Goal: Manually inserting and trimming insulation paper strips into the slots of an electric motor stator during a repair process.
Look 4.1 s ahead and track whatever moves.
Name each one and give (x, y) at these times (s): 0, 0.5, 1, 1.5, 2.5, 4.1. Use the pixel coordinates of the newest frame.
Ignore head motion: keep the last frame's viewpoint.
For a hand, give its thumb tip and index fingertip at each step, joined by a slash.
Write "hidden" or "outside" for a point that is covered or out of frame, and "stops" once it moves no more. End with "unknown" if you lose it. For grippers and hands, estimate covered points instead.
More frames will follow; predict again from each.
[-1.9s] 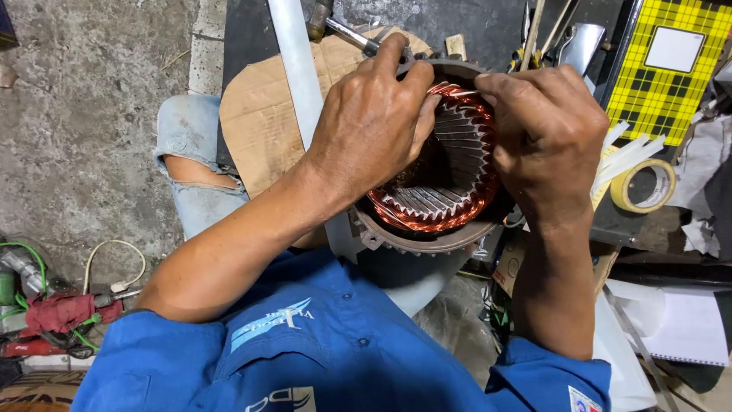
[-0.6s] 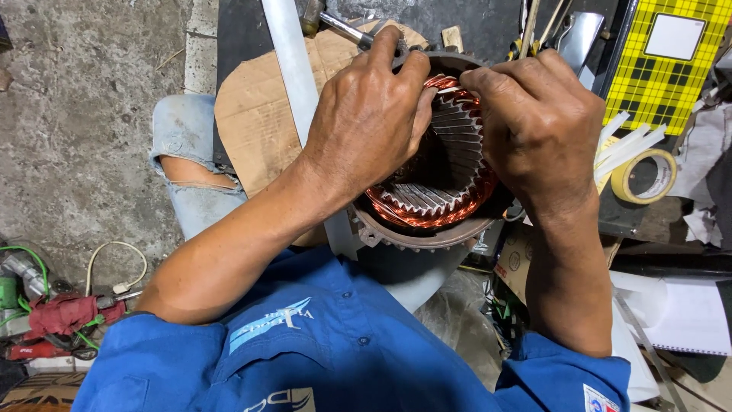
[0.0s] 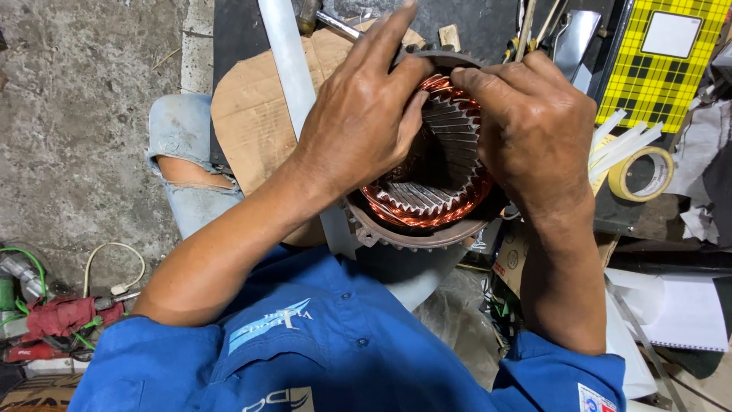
left hand: (426, 88)/(422, 71) (451, 83)/(458, 68) (450, 82)/(457, 67) (445, 76)/(453, 69) (447, 87)/(454, 70) (275, 69)/(291, 79)
right hand: (491, 73)/(458, 74) (480, 101)/(468, 79) (491, 116)/(475, 83) (505, 123)/(495, 77) (487, 110)/(479, 88) (589, 176)/(581, 153)

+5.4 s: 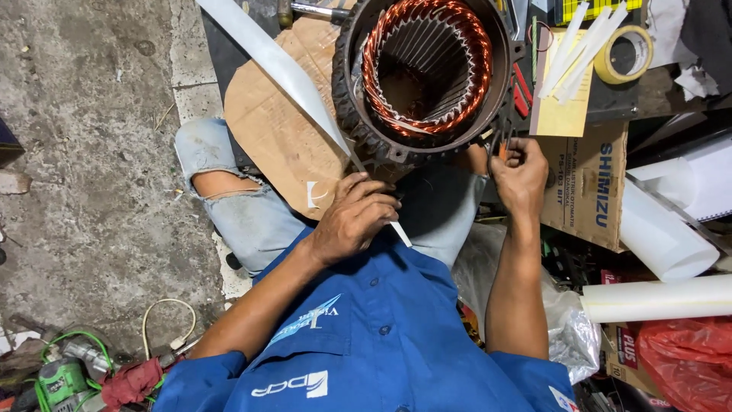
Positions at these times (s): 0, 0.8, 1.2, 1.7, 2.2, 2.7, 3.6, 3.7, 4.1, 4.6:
long white insulation paper strip: (309, 101) (245, 217) (238, 211) (245, 187) (241, 190) (256, 191) (252, 190) (253, 191) (250, 188) (248, 187)
orange-handled scissors: (502, 140) (489, 209) (411, 244) (422, 234) (420, 229) (420, 223) (416, 220) (416, 218) (413, 216) (412, 212)
left hand: (396, 221)/(394, 216) (361, 185)/(362, 177) (341, 174)/(348, 170) (331, 167)/(337, 166) (304, 144)/(312, 143) (295, 113)/(303, 121) (299, 111)/(304, 117) (299, 110)/(303, 117) (296, 110)/(301, 116) (294, 107)/(298, 114)
right hand: (495, 164)/(505, 148) (455, 225)/(476, 207) (391, 258)/(409, 248) (408, 243)/(429, 235) (414, 230)/(437, 232) (415, 227)/(437, 235) (424, 225)/(435, 234) (423, 224)/(435, 233) stops

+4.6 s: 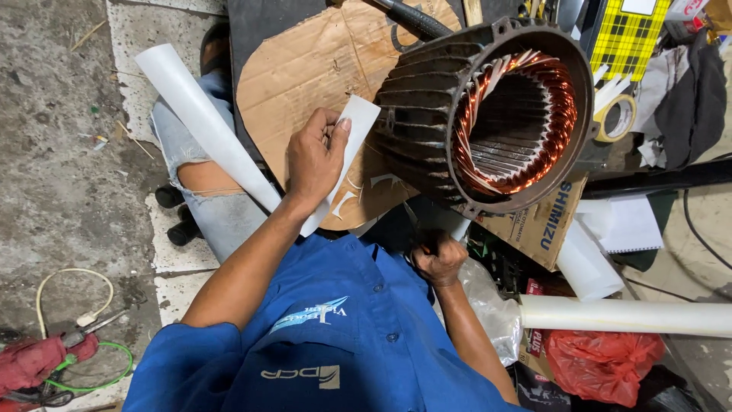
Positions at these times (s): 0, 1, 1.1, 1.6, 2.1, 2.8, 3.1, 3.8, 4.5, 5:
long white insulation paper strip: (268, 197) (254, 262) (257, 260) (273, 265) (276, 245) (278, 229) (276, 224) (265, 217) (261, 220) (254, 235)
orange-handled scissors: (419, 231) (416, 251) (414, 250) (405, 257) (396, 252) (392, 247) (390, 244) (396, 234) (401, 223) (399, 256)
left hand: (344, 118)/(344, 125) (366, 183)/(365, 178) (365, 188)/(367, 185) (391, 217)/(384, 218) (379, 206)/(376, 213) (378, 200)/(375, 209) (377, 198)/(374, 208) (370, 192)/(368, 201) (364, 226)/(361, 227) (359, 199)/(360, 204)
right hand: (424, 243)/(433, 248) (404, 258)/(419, 256) (401, 263)/(412, 255) (399, 272)/(399, 273) (386, 268)/(393, 271) (382, 259)/(393, 266) (379, 256)/(391, 262) (380, 240)/(393, 253) (378, 235)/(387, 238) (387, 274)/(394, 270)

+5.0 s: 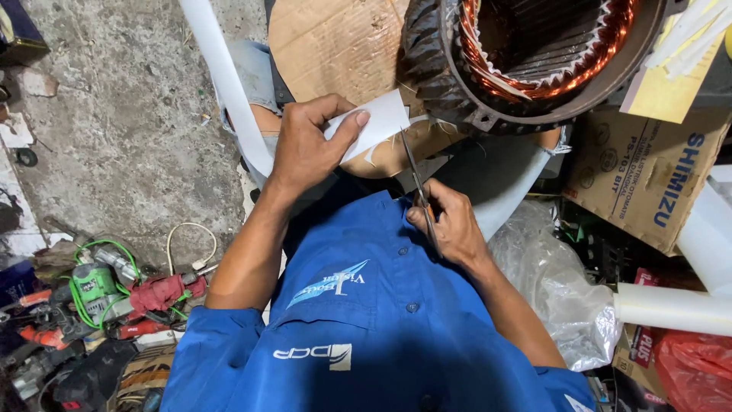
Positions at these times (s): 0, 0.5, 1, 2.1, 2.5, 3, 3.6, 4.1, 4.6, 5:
long white insulation paper strip: (252, 143) (260, 145) (263, 141) (264, 142) (266, 137) (268, 135) (266, 145) (248, 152) (256, 146) (257, 146)
orange-handled scissors: (420, 191) (416, 187) (417, 187) (416, 187) (415, 180) (414, 170) (413, 170) (426, 177) (413, 186) (411, 186)
left hand: (359, 113)/(362, 121) (367, 120)/(367, 128) (372, 122)/(370, 132) (372, 122)/(371, 130) (373, 125)/(373, 135) (378, 124)/(378, 133) (377, 149)/(377, 151) (346, 124)/(348, 130) (360, 121)/(360, 130) (361, 122)/(361, 128)
right hand: (402, 206)/(417, 210) (398, 203)/(416, 208) (401, 200)/(415, 208) (400, 201)/(416, 208) (399, 195)/(415, 204) (400, 185)/(414, 197) (392, 175)/(411, 191) (407, 193)/(417, 199) (398, 206)/(414, 210) (394, 205)/(414, 209)

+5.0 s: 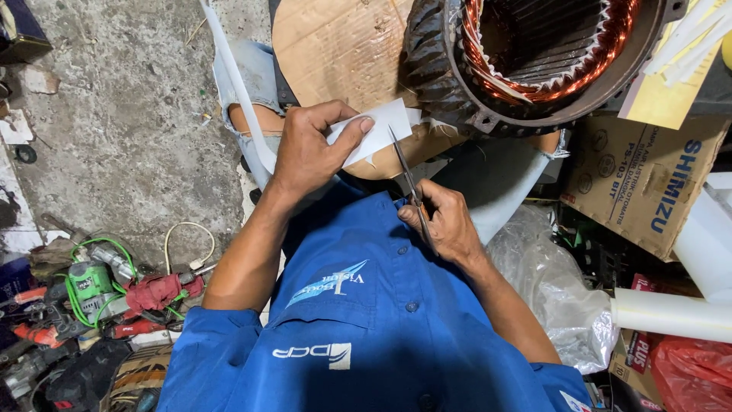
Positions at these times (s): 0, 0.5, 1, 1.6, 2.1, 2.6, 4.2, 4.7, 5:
long white insulation paper strip: (260, 143) (266, 140) (274, 138) (275, 136) (288, 129) (343, 139) hidden outside (731, 59)
orange-handled scissors: (412, 187) (411, 186) (412, 181) (414, 174) (436, 194) (584, 168) (594, 123) stops
small white paper piece: hidden hidden hidden hidden (423, 111) (423, 111) (423, 111) (415, 97) (430, 89)
left hand: (364, 121)/(363, 127) (366, 121)/(365, 130) (372, 128)/(372, 136) (380, 135)/(380, 142) (383, 138)/(388, 139) (425, 197)/(441, 202) (390, 115)/(409, 86) (402, 105)/(400, 98) (404, 96)/(392, 103)
right hand: (395, 205)/(414, 210) (394, 201)/(412, 209) (393, 196)/(412, 207) (400, 190)/(416, 201) (415, 204)/(445, 212) (551, 161)/(559, 175) unknown

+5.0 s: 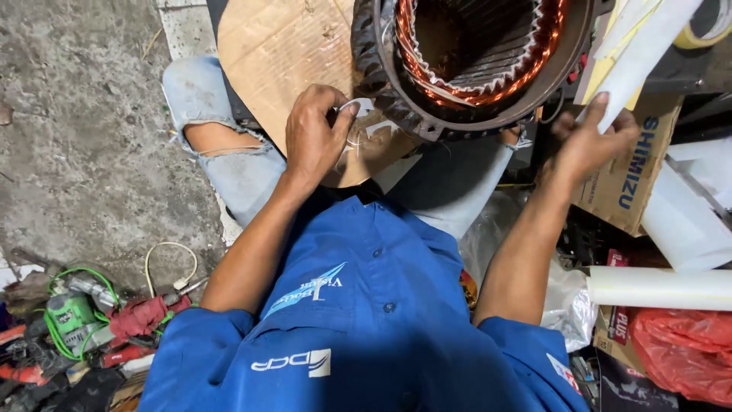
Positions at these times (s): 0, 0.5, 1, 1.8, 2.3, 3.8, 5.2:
long white insulation paper strip: (643, 51) (676, 100) stops
orange-handled scissors: (547, 109) (532, 107) (577, 148) (420, 186) (405, 194) (379, 199) (388, 199)
small white paper piece: (357, 106) (337, 120) (300, 140) (331, 342) (245, 255) (275, 206) (259, 236)
left hand: (355, 103)/(345, 110) (337, 106)/(338, 100) (313, 103)/(316, 110) (371, 207)/(379, 177) (328, 136)/(328, 118) (337, 143)/(326, 126) (344, 148)/(333, 123)
right hand: (607, 97)/(613, 112) (528, 109)/(540, 99) (554, 159)/(580, 141) (382, 193)/(400, 177) (386, 201)/(398, 194) (357, 207)/(391, 216) (369, 213)/(397, 215)

